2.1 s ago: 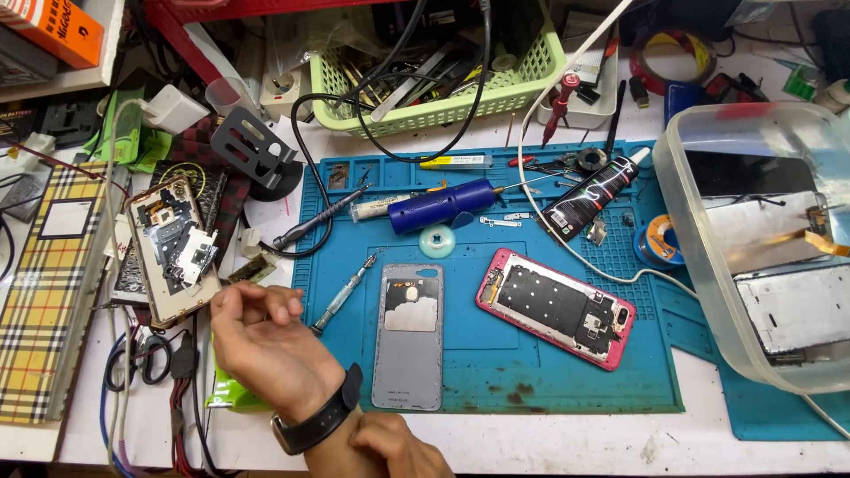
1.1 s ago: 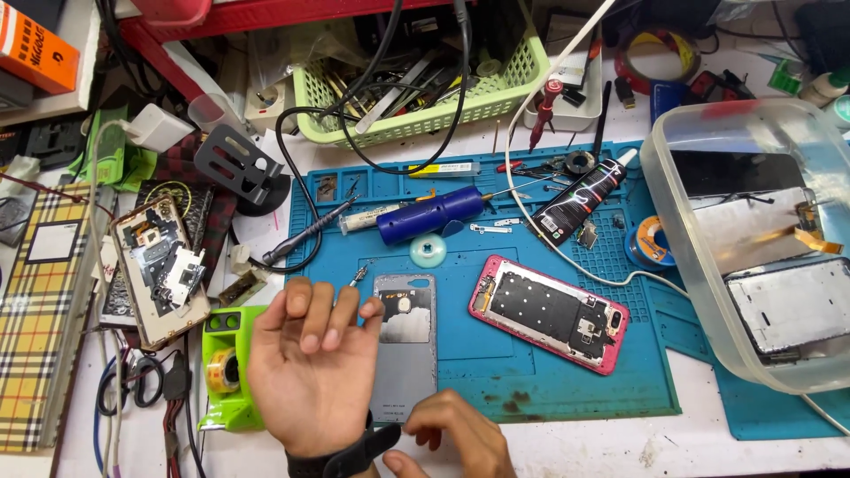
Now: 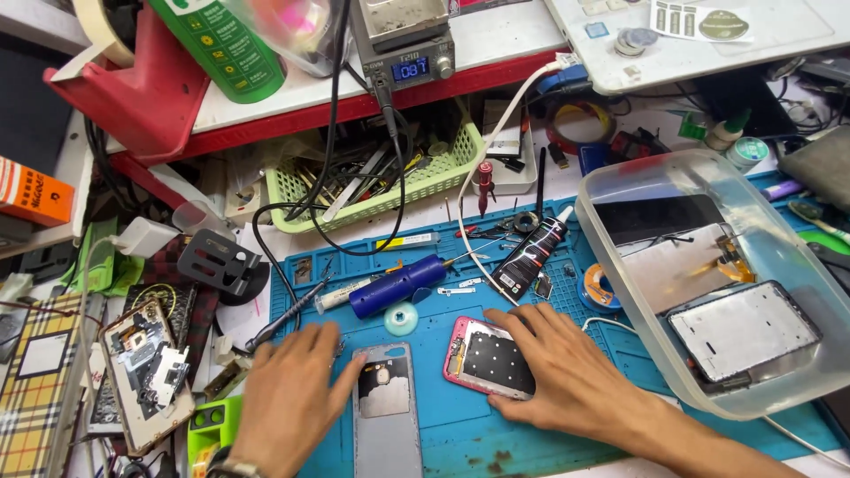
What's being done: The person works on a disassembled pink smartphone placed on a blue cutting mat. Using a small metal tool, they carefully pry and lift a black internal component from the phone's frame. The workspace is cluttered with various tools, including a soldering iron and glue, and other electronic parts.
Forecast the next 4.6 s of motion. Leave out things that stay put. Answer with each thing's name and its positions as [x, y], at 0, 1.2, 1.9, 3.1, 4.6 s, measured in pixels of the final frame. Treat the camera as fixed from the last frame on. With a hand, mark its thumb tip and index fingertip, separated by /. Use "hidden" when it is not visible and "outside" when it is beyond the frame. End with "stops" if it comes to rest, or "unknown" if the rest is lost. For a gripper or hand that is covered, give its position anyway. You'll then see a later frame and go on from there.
pink disassembled smartphone: [507, 361] [496, 391] [497, 395] [499, 390] [490, 396]
small silver screwdriver: hidden [427, 380] [448, 385] [447, 380] [458, 376]
left hand: [365, 359]/[341, 348] [419, 377]/[400, 385] [442, 389]/[430, 385] [440, 383]/[426, 381] [443, 375]/[436, 378]
right hand: [492, 403]/[487, 315] [482, 433]/[463, 355] [472, 401]/[475, 383] [477, 388]/[481, 382] [478, 376]/[485, 372]

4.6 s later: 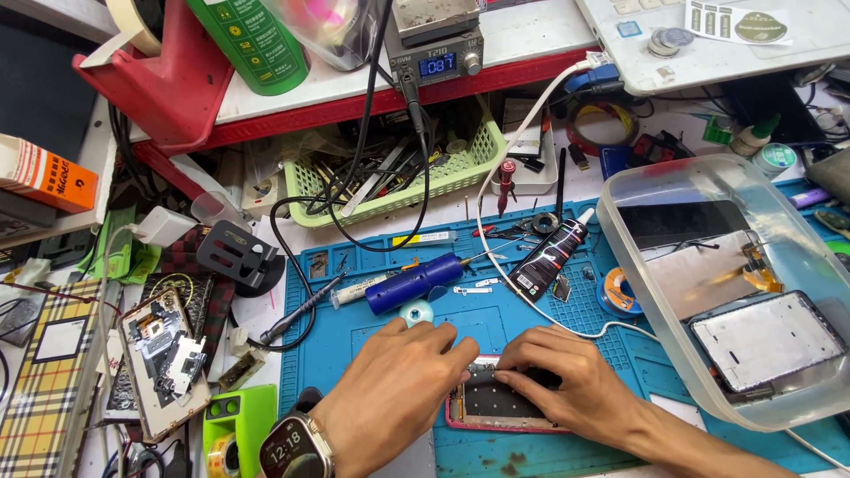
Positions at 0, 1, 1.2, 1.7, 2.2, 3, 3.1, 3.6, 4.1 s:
left hand: [461, 374]/[453, 376] [473, 377]/[457, 379] [468, 381]/[460, 378] [417, 384]/[436, 380] [425, 385]/[440, 385] [441, 384]/[446, 370] [428, 386]/[437, 373] [440, 371]/[426, 375] [438, 379]/[440, 369]
right hand: [496, 376]/[503, 372] [498, 378]/[500, 373] [495, 380]/[500, 376] [491, 410]/[480, 347] [493, 436]/[474, 382] [494, 436]/[475, 384] [495, 436]/[472, 382] [500, 433]/[466, 377] [503, 434]/[466, 383]

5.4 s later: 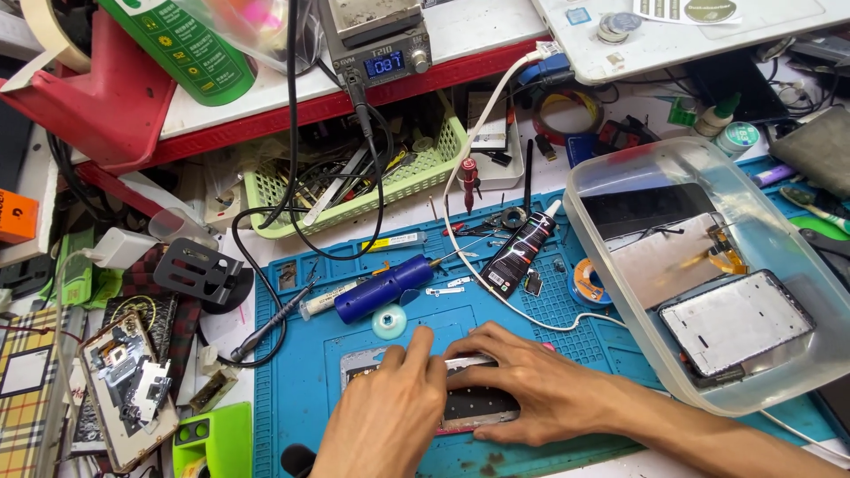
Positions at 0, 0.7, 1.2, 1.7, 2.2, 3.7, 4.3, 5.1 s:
left hand: [411, 395]/[417, 380] [422, 393]/[429, 368] [401, 387]/[401, 381] [400, 392]/[400, 394] [402, 391]/[408, 387] [440, 393]/[413, 387] [444, 393]/[419, 385] [442, 390]/[418, 382]
right hand: [475, 436]/[443, 386] [479, 437]/[445, 388] [476, 437]/[449, 396] [475, 438]/[449, 396] [470, 440]/[449, 396] [464, 385]/[469, 381] stops

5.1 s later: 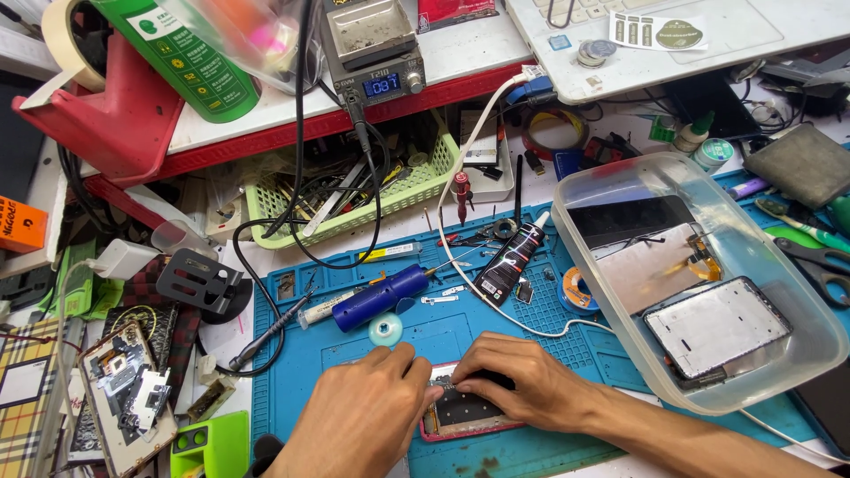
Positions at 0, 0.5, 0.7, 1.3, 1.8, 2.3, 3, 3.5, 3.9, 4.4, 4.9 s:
left hand: [435, 395]/[412, 387] [411, 403]/[422, 383] [439, 400]/[416, 388] [435, 398]/[414, 387] [431, 397]/[408, 386] [434, 397]/[412, 389] [435, 396]/[413, 385] [434, 394]/[413, 384] [433, 398]/[418, 393] [402, 432]/[414, 411] [414, 431]/[428, 388]
right hand: [457, 385]/[457, 383] [456, 388]/[461, 384] [458, 386]/[459, 384] [457, 391]/[459, 383] [459, 387]/[461, 385] [458, 387]/[464, 385] [460, 382]/[460, 382] [458, 386]/[459, 382] [456, 393]/[461, 389] [451, 432]/[435, 381] [458, 440]/[430, 381]

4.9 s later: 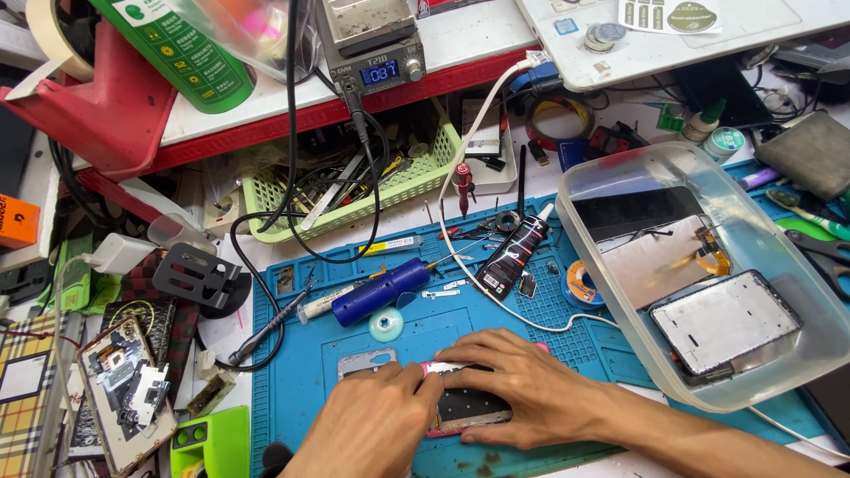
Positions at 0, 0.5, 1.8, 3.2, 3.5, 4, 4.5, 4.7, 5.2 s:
left hand: [416, 427]/[430, 383] [445, 431]/[433, 374] [441, 387]/[397, 398] [445, 389]/[395, 401] [434, 404]/[430, 389] [441, 401]/[397, 395] [440, 404]/[406, 396] [418, 403]/[418, 385] [435, 406]/[416, 387]
right hand: [461, 438]/[432, 378] [461, 436]/[434, 381] [460, 437]/[433, 382] [458, 437]/[434, 383] [458, 437]/[441, 385] [460, 437]/[436, 383] [457, 438]/[437, 383] [455, 437]/[435, 379] [458, 393]/[460, 380]

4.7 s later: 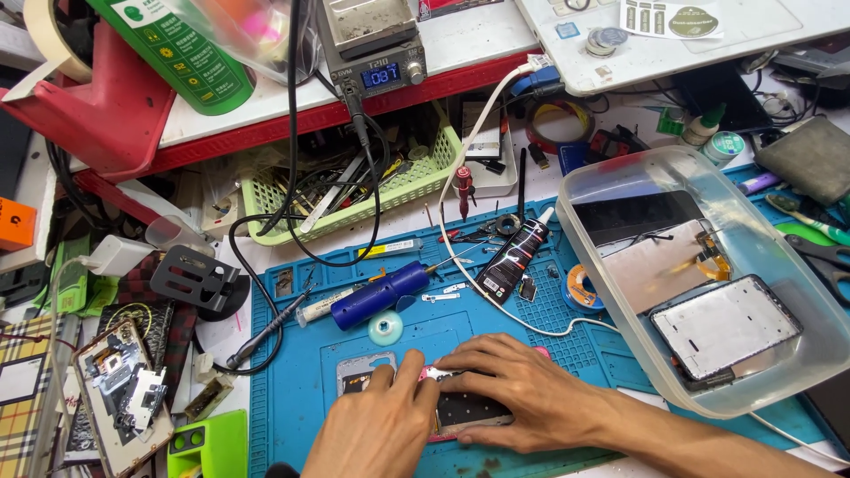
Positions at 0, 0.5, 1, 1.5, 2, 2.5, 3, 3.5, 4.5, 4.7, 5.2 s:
small silver screwdriver: hidden [448, 388] [447, 382] [443, 379] [441, 379] [442, 381] [443, 380] [435, 379] [420, 352] [425, 358] [448, 378]
left hand: [417, 407]/[417, 389] [435, 411]/[416, 392] [425, 412]/[420, 387] [432, 403]/[417, 387] [430, 404]/[414, 385] [430, 401]/[416, 394] [430, 404]/[416, 389] [420, 402]/[407, 390] [381, 385]/[408, 347] [370, 386]/[409, 358] [414, 397]/[425, 376]
right hand: [455, 442]/[434, 384] [458, 398]/[460, 385] [467, 374]/[468, 370] [471, 368]/[467, 368] [470, 368]/[467, 366] [469, 370]/[467, 365] [468, 372]/[467, 370] [468, 373]/[469, 370] [473, 365]/[472, 364] [473, 362]/[472, 361] [470, 369]/[473, 371]

